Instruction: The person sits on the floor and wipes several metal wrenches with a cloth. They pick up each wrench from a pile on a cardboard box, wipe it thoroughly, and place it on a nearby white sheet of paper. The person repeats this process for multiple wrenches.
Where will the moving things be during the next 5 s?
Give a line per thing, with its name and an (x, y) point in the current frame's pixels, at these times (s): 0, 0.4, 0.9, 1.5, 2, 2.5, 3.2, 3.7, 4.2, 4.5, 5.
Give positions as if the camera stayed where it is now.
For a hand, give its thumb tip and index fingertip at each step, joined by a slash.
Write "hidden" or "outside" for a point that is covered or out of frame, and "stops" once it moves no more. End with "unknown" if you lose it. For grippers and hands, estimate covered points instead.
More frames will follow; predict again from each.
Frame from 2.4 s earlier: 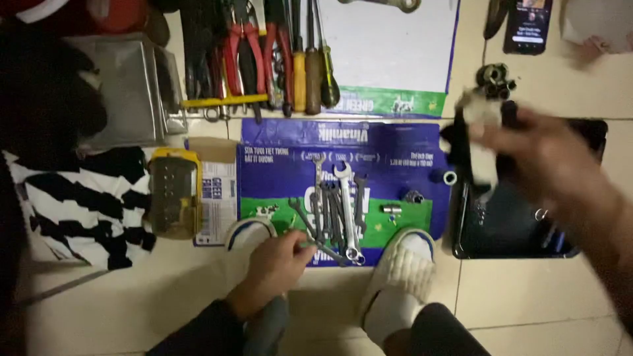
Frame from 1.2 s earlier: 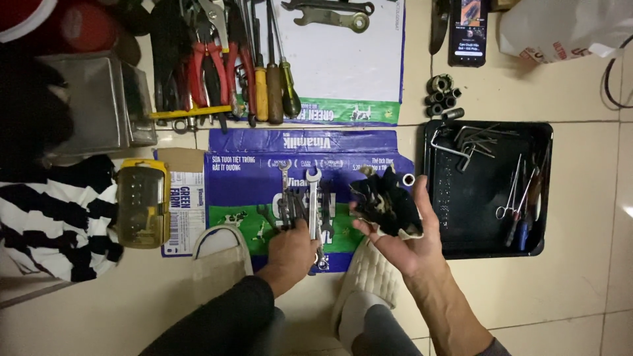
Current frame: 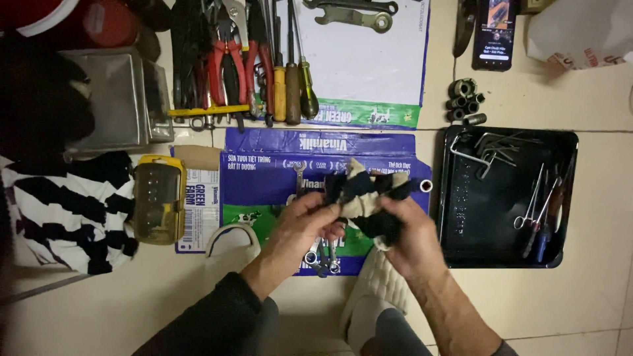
black and white cloth rag: (368, 201) (384, 181) (388, 189) (350, 186) (383, 156) (388, 156) (407, 175) (390, 197) (419, 158) (339, 184) (347, 185)
large silver combination wrench: (315, 247) (326, 209) (329, 208) (367, 160) (369, 192) (368, 197) (355, 189) (339, 212) (359, 189) (353, 167) (361, 169)
left hand: (340, 206)/(341, 206) (326, 247)/(306, 249) (326, 243)/(315, 246) (343, 204)/(351, 206) (358, 220)/(353, 237) (357, 226)/(358, 229) (317, 213)/(320, 229) (312, 229)/(296, 243) (340, 225)/(338, 232) (332, 207)/(325, 237) (334, 218)/(326, 227)
right hand: (378, 195)/(377, 185) (396, 186)/(393, 170) (401, 191)/(397, 179) (363, 203)/(351, 178) (398, 142)/(392, 141) (401, 146)/(395, 144) (420, 155)/(418, 144) (382, 196)/(384, 184) (455, 146)/(445, 141) (344, 191)/(335, 166) (345, 182)/(354, 166)

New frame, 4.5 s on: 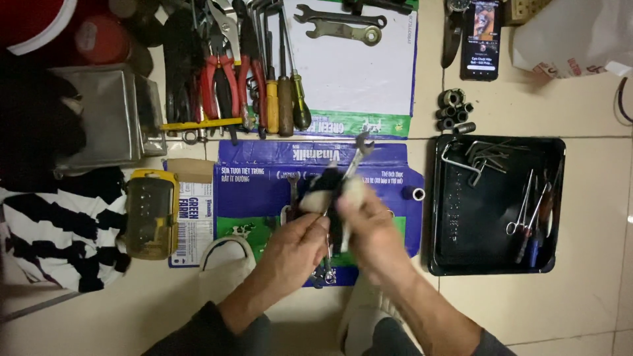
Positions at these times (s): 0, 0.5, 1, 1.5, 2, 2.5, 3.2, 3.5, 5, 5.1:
black and white cloth rag: (332, 198) (340, 198) (390, 180) (393, 170) (384, 182) (339, 215) (363, 114) (364, 37) (373, 33) (377, 34)
large silver combination wrench: (346, 180) (354, 182) (343, 199) (359, 206) (356, 197) (337, 185) (347, 91) (348, 32) (345, 16) (347, 17)
left hand: (326, 220)/(320, 251) (329, 230)/(320, 240) (324, 236)/(312, 250) (337, 244)/(327, 256) (333, 224)/(343, 248) (325, 230)/(331, 251) (311, 247)/(313, 240) (295, 251)/(296, 245) (293, 257)/(291, 253) (295, 262)/(291, 257)
right hand: (337, 205)/(328, 180) (338, 196)/(347, 179) (410, 168)/(396, 171) (404, 152)/(398, 152) (405, 155)/(378, 161) (319, 206)/(319, 204) (355, 114)/(359, 118) (367, 38)/(371, 47) (376, 31)/(382, 20) (389, 33)/(392, 23)

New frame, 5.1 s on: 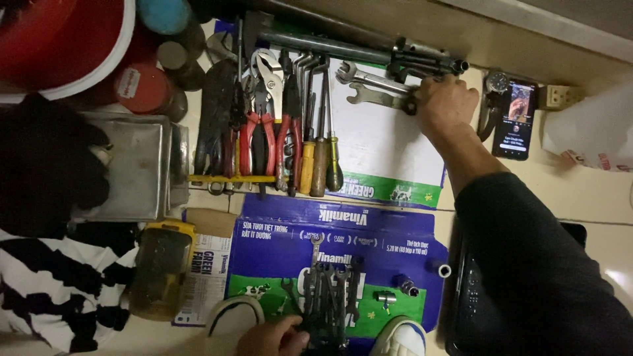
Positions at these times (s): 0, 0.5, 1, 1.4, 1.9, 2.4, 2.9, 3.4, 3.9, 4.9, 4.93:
black and white cloth rag: (412, 102) (400, 135) (347, 331) (344, 322) (361, 347) (369, 323) (389, 296) (381, 269) (413, 249) (401, 286) (389, 295)
large silver combination wrench: (386, 83) (394, 95) stops
medium silver combination wrench: (341, 308) (341, 308) (341, 308) (343, 303) (355, 326) (348, 343) (349, 313) (375, 354) (388, 351) stops
slim dark open-end wrench: hidden hidden (317, 341) (325, 349) outside outside stops
left hand: (308, 332)/(302, 322) (303, 338)/(296, 323) (308, 335)/(309, 324) (323, 346)/(316, 343) (350, 351)/(337, 325) (343, 352)/(341, 333) (343, 335)/(335, 300) (361, 355)/(371, 343) outside outside/(374, 326) outside/(377, 331)
right hand: (426, 104)/(428, 94) (387, 140)/(390, 126) (341, 350)/(361, 330) (344, 336)/(352, 310) (340, 335)/(340, 327) (358, 309)/(368, 293) (409, 281)/(410, 284) (389, 265)/(410, 263) (425, 240)/(426, 228) (415, 268)/(371, 262) (403, 276)/(372, 269)

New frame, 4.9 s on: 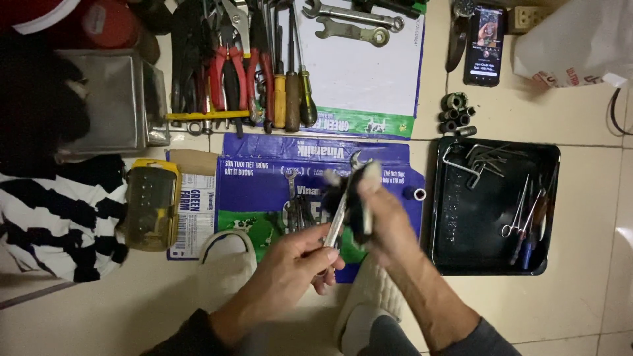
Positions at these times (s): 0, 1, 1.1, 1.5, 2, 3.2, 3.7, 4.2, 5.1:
black and white cloth rag: (356, 200) (378, 229) (375, 221) (329, 229) (320, 259) (354, 223) (357, 205) (319, 190) (396, 44)
medium silver combination wrench: (340, 213) (321, 235) (328, 241) (335, 192) (301, 212) (297, 212) (288, 197) (286, 190) (347, 48)
left hand: (332, 254)/(347, 233) (291, 251)/(297, 264) (303, 269)/(311, 275) (315, 257)/(321, 260) (311, 220)/(311, 232) (263, 206)/(270, 205) (254, 185)/(256, 184) (260, 184)/(273, 189) (266, 217)/(279, 224)
right hand: (367, 179)/(340, 181) (362, 227)/(360, 223) (360, 211)/(353, 201) (319, 216)/(312, 194) (302, 258)/(300, 234) (341, 219)/(345, 206) (350, 206)/(348, 185) (337, 187)/(319, 196) (388, 48)/(405, 40)

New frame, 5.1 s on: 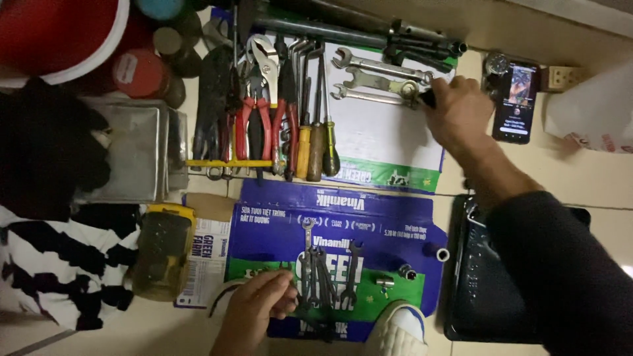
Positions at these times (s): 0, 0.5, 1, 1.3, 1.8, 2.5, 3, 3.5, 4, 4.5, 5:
black and white cloth rag: (427, 97) (448, 322) (401, 323) (386, 320) outside (403, 343) (401, 330) (377, 311) (429, 246) (546, 162) hidden
dark grey open-end wrench: (352, 275) (352, 275) (352, 275) (352, 275) (352, 275) (353, 268) (352, 287) (384, 303) (372, 319) (336, 291) (328, 283)
slim dark open-end wrench: (309, 325) (313, 325) (299, 333) (302, 331) outside stops
left hand: (283, 273)/(295, 278) (317, 308)/(293, 324) (298, 305)/(290, 297) (304, 293)/(290, 290) (330, 294)/(318, 298) (361, 293)/(342, 291) (334, 296)/(335, 297) (367, 329)/(370, 336) (362, 334)/(365, 340) (326, 314)/(330, 320) (318, 311)/(320, 310)
right hand: (418, 101)/(436, 93) (443, 331)/(431, 300) (406, 311)/(395, 296) (401, 308)/(380, 299) (382, 348)/(374, 339) (411, 336)/(389, 317) (410, 325)/(395, 304) (379, 314)/(382, 279) (427, 249)/(434, 221) (540, 162)/(556, 126) (531, 147)/(539, 98)

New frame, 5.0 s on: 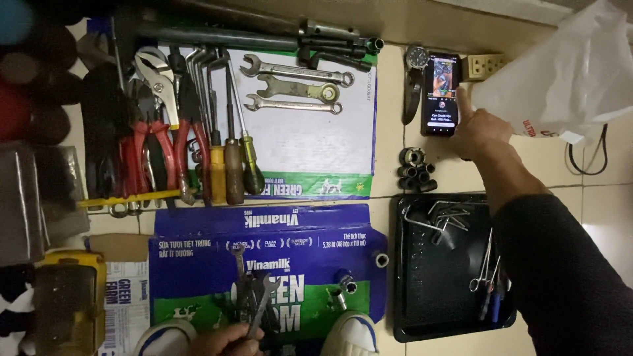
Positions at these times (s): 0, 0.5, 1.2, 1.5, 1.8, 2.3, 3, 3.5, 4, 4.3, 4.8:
black and white cloth rag: hidden hidden (275, 338) (285, 333) (275, 345) (303, 351) (322, 345) outside (309, 342) outside (349, 332)
dark grey open-end wrench: (260, 311) (259, 310) (269, 294) (267, 351) outside outside outside (273, 328) (278, 352) outside (272, 339)
left hand: (256, 341)/(263, 337) (255, 343)/(261, 339) (265, 353)/outside outside outside outside outside outside/(283, 340) outside/(287, 345) outside outside/(278, 342)
right hand: (457, 138)/(460, 88) (461, 137)/(468, 90) (291, 341)/(289, 304) (293, 335)/(303, 307) outside/(286, 312) (297, 338)/(297, 336) (322, 330)/(320, 335) outside (300, 347)/(325, 307) outside/(300, 343) (349, 336)/(361, 301)

